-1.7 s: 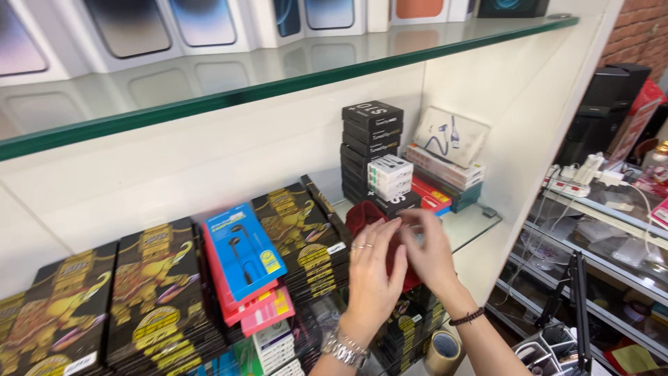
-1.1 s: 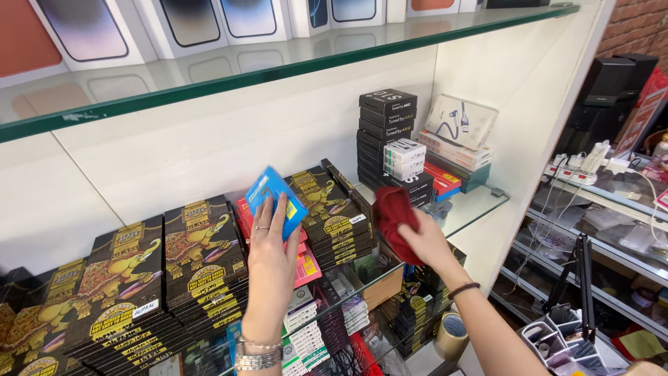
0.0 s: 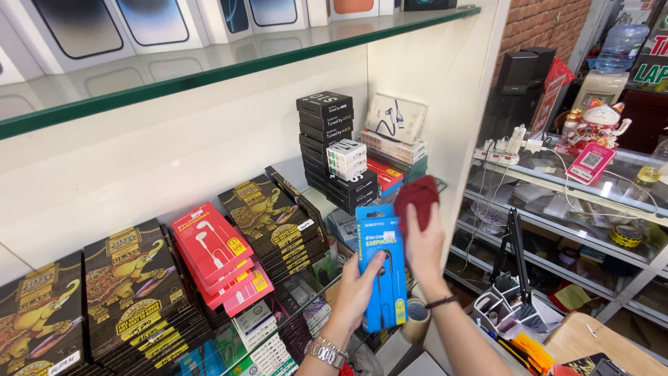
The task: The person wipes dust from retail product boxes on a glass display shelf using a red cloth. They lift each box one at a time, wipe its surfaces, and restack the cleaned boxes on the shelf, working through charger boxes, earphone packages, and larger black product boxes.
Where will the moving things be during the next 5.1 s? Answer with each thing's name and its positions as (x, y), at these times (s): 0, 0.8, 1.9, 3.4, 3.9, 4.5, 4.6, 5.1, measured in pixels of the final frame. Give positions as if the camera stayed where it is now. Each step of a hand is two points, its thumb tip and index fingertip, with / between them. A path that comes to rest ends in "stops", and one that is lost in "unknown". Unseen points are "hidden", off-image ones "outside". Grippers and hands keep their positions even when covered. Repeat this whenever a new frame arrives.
red cloth: (416, 201) (392, 277) (346, 211) (357, 215) (339, 225) (398, 237) (406, 248) (412, 226)
blue earphone box: (381, 266) (356, 222) (306, 218) (384, 166) stops
red earphone box: (211, 241) (211, 241) (211, 241) (211, 241) (214, 229) (361, 209) (364, 227) (386, 247)
left hand: (386, 254)/(388, 249) (360, 215)/(366, 211) (294, 209)/(297, 199) (377, 229)/(365, 201) (261, 255)/(236, 227) (368, 255)/(360, 219) (362, 232)/(322, 203) (391, 238)/(395, 223)
right hand: (409, 205)/(420, 197) (391, 266)/(387, 260) (338, 242)/(336, 216) (385, 184)/(382, 176) (337, 242)/(344, 219) (390, 231)/(387, 214) (395, 240)/(392, 223) (405, 243)/(420, 219)

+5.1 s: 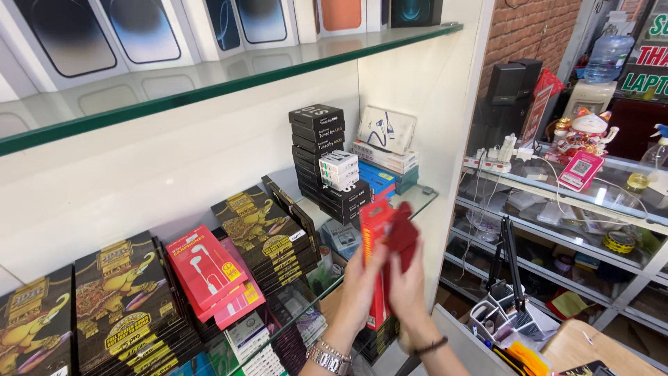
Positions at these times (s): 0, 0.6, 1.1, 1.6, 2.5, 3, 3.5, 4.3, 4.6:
red cloth: (401, 235) (396, 220) (380, 245) (349, 214) (338, 233) (338, 228) (334, 234) (381, 228) (359, 217)
red earphone box: (375, 256) (375, 255) (360, 223) (300, 236) (373, 154) (368, 167) stops
red earphone box: (205, 266) (205, 266) (205, 266) (205, 266) (205, 266) (205, 266) (205, 252) (339, 211) (334, 198)
left hand: (381, 247)/(385, 232) (384, 257)/(380, 245) (354, 237)/(363, 226) (280, 239)/(279, 220) (385, 248)/(370, 222) (379, 232)/(367, 204) (249, 279)/(220, 250) (335, 217)/(311, 194) (336, 210)/(351, 201)
right hand: (396, 252)/(410, 228) (398, 216)/(394, 207) (380, 254)/(393, 227) (349, 238)/(360, 210) (377, 184)/(388, 169) (384, 178)/(384, 169) (328, 251)/(341, 229) (367, 223)/(364, 208) (344, 241)/(355, 212)

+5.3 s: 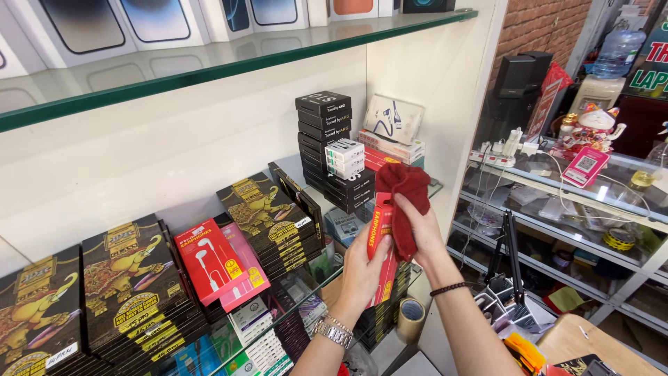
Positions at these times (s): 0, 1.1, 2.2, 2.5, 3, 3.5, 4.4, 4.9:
red cloth: (405, 201) (371, 228) (339, 219) (339, 222) (350, 230) (346, 228) (411, 269) (417, 232)
red earphone box: (382, 249) (314, 227) (381, 144) (376, 145) (377, 151) stops
red earphone box: (210, 260) (210, 260) (210, 260) (210, 260) (210, 260) (203, 245) (371, 233) (393, 254)
left hand: (387, 239)/(379, 224) (310, 226)/(300, 207) (386, 244)/(373, 218) (385, 242)/(372, 218) (345, 220)/(334, 194) (254, 266)/(229, 242) (367, 229)/(333, 201) (390, 240)/(400, 237)
right hand: (399, 194)/(397, 182) (360, 241)/(375, 234) (378, 172)/(390, 146) (377, 172)/(380, 160) (347, 207)/(347, 188) (341, 231)/(350, 213) (400, 247)/(394, 235) (401, 238)/(414, 211)

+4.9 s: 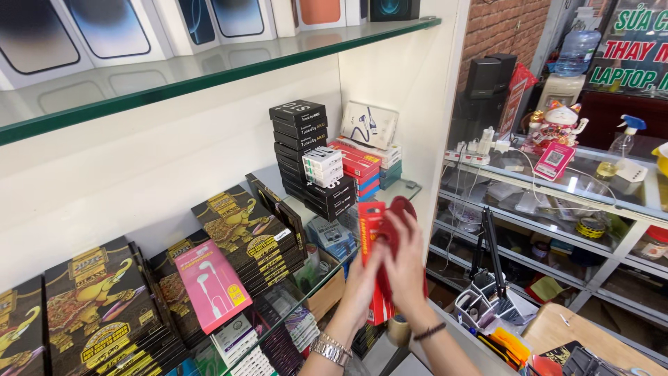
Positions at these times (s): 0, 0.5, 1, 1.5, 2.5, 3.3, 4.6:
red cloth: (397, 235) (386, 226) (390, 273) (351, 241) (336, 234) (329, 232) (399, 244)
red earphone box: (374, 259) (378, 246) (334, 231) (300, 238) (357, 139) (354, 154) (354, 154)
pink earphone box: (212, 285) (212, 285) (212, 285) (212, 285) (212, 285) (212, 285) (365, 278)
left hand: (371, 245)/(381, 241) (385, 261)/(379, 239) (335, 229)/(328, 212) (295, 239)/(282, 219) (370, 250)/(357, 220) (233, 252)/(214, 232) (361, 262)/(357, 256)
right hand: (381, 242)/(392, 215) (399, 207)/(389, 204) (392, 253)/(387, 245) (348, 241)/(355, 218) (357, 166)/(369, 140) (317, 252)/(322, 214) (393, 239)/(393, 234)

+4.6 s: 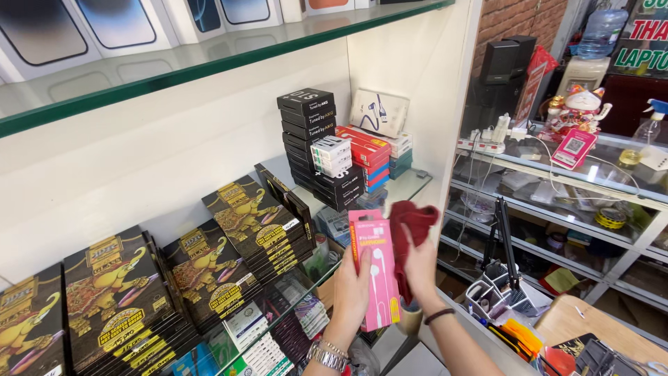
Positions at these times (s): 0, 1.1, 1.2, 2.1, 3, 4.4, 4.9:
red cloth: (409, 235) (419, 245) (402, 268) (349, 238) (342, 225) stops
pink earphone box: (374, 268) (393, 240) (373, 235) (300, 191) (358, 121) (362, 131) (362, 131)
left hand: (370, 253)/(366, 247) (392, 253)/(386, 243) (368, 242)/(363, 235) (303, 196)/(283, 189) (323, 179)/(300, 179) (293, 161)/(285, 168) (353, 178)/(327, 162)
right hand: (403, 230)/(403, 224) (411, 243)/(407, 233) (388, 271)/(390, 249) (340, 218)/(346, 218) (352, 138)/(367, 113) (350, 204)/(352, 196) (319, 237)/(321, 204)

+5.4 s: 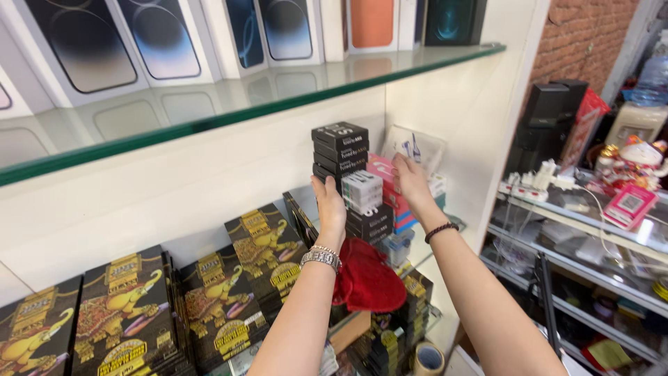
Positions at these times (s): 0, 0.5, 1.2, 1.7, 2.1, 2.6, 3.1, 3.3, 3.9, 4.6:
red cloth: (365, 278) (365, 278) (345, 275) (382, 269) (373, 251) (471, 326) (435, 265) (408, 265) (450, 302) (429, 324)
black and gold screen protector pack: (300, 217) (300, 217) (300, 217) (325, 229) (331, 244) (401, 295) (409, 336) (403, 343) (405, 328) (368, 251)
left hand: (328, 166)/(310, 165) (343, 152)/(318, 153) (299, 231)/(285, 208) (352, 252)/(320, 218) (365, 272)/(335, 232) (386, 275)/(403, 270) (407, 315)/(408, 305) (409, 326)/(410, 312) (400, 304)/(401, 292) (347, 240)/(333, 242)
right hand: (391, 142)/(385, 142) (355, 115)/(350, 132) (337, 281)/(331, 235) (395, 255)/(378, 249) (368, 254)/(378, 222) (469, 336)/(483, 298) (423, 267)/(430, 238) (407, 260)/(414, 237) (451, 302)/(469, 279) (430, 301)/(430, 283)

